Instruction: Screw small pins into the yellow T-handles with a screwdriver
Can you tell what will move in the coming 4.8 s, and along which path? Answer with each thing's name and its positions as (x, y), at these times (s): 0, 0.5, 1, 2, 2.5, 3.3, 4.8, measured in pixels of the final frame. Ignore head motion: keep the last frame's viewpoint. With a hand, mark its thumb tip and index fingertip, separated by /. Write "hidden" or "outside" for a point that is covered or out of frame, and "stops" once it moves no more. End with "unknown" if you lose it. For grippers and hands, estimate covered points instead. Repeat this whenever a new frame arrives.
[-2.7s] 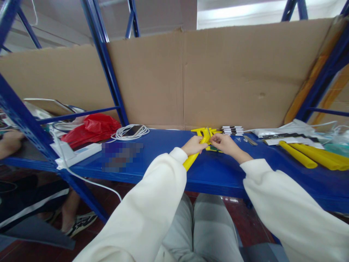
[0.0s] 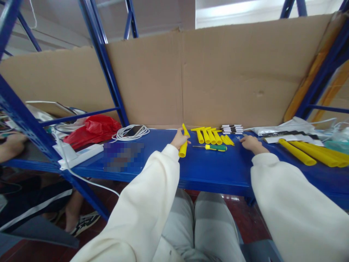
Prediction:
yellow T-handle: (184, 142) (187, 146) (187, 146) (188, 148) (188, 148) (189, 148) (190, 150)
green and yellow screwdriver: (214, 148) (214, 148) (213, 145) (215, 138) stops
left hand: (189, 137)/(185, 129) (192, 142)/(190, 132) (191, 141)/(190, 133) (193, 143)/(193, 134) (194, 143)/(194, 134) (193, 143)/(194, 135) (195, 145)/(196, 136)
right hand: (239, 141)/(239, 141) (225, 135)/(224, 137) (215, 147)/(212, 144) (216, 139)/(214, 137) (216, 139)/(215, 136) (216, 140)/(215, 137) (220, 142)/(219, 138)

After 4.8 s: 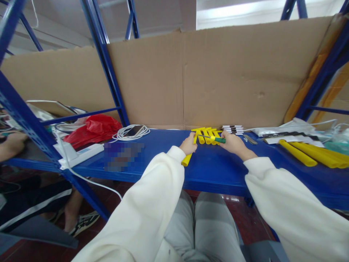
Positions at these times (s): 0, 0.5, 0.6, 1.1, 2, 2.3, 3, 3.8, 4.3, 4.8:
right hand: (221, 142)/(219, 138) (220, 143)/(219, 139) (220, 143)/(219, 139) (220, 144)/(219, 139) (220, 144)/(219, 141) (219, 144)/(219, 143) (220, 144)/(219, 141) (220, 145)/(219, 143) stops

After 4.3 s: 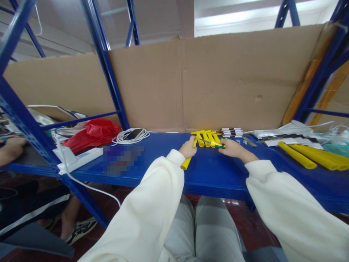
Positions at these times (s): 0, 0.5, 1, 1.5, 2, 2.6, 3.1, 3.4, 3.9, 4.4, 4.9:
yellow T-handle: (190, 154) (190, 153) (189, 154) (189, 153) (189, 153) (190, 153) (190, 154) (190, 153) (197, 153) stops
left hand: (194, 148)/(196, 138) (195, 148)/(197, 138) (194, 149)/(197, 140) (194, 149)/(197, 139) (194, 149)/(197, 139) (194, 149)/(197, 139) (194, 148)/(196, 139) (196, 147)/(199, 137) (203, 149)/(208, 138) stops
right hand: (219, 149)/(219, 148) (220, 148)/(219, 147) (219, 148)/(218, 147) (219, 149)/(218, 148) (219, 148)/(218, 147) (218, 148)/(218, 146) (219, 149)/(218, 147) (215, 153)/(214, 150) (210, 143)/(209, 142) (211, 142)/(212, 145) (212, 142)/(211, 145)

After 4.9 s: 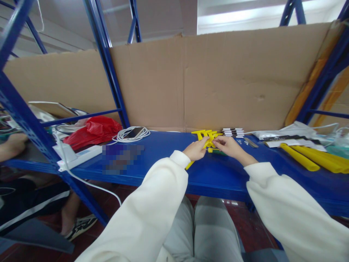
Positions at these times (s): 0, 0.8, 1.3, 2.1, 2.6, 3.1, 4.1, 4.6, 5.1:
yellow T-handle: (198, 153) (196, 152) (197, 152) (205, 147) (220, 143) (234, 140) (189, 138) (191, 141) (194, 145)
left hand: (205, 150)/(210, 139) (204, 148)/(209, 137) (204, 148)/(208, 137) (215, 141)/(214, 132) unknown
right hand: (213, 142)/(212, 145) (229, 139)/(228, 142) (246, 142)/(251, 145) (256, 133)/(254, 136) (263, 132)/(259, 132) (260, 133)/(256, 134) (241, 147)/(234, 147) (244, 147)/(238, 147) (241, 143)/(236, 139)

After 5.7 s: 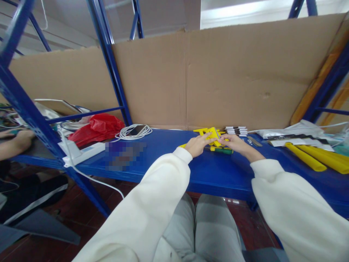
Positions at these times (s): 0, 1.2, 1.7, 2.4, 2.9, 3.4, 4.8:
right hand: (215, 140)/(219, 145) (267, 137)/(268, 135) (260, 140)/(259, 139) (254, 142)/(254, 140) (253, 141)/(253, 140) (224, 136)/(217, 128) (226, 133)/(221, 130)

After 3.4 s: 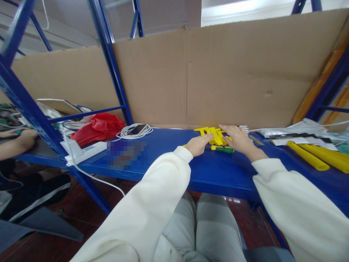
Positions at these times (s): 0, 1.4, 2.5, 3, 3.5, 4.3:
small yellow cover plate: hidden (229, 140) (231, 136) (239, 132) (236, 138) (220, 138)
right hand: (225, 135)/(218, 127) (227, 132)/(221, 128) (227, 144)/(233, 147) (237, 139)/(237, 141) (238, 142)/(237, 145) (222, 135)/(219, 136)

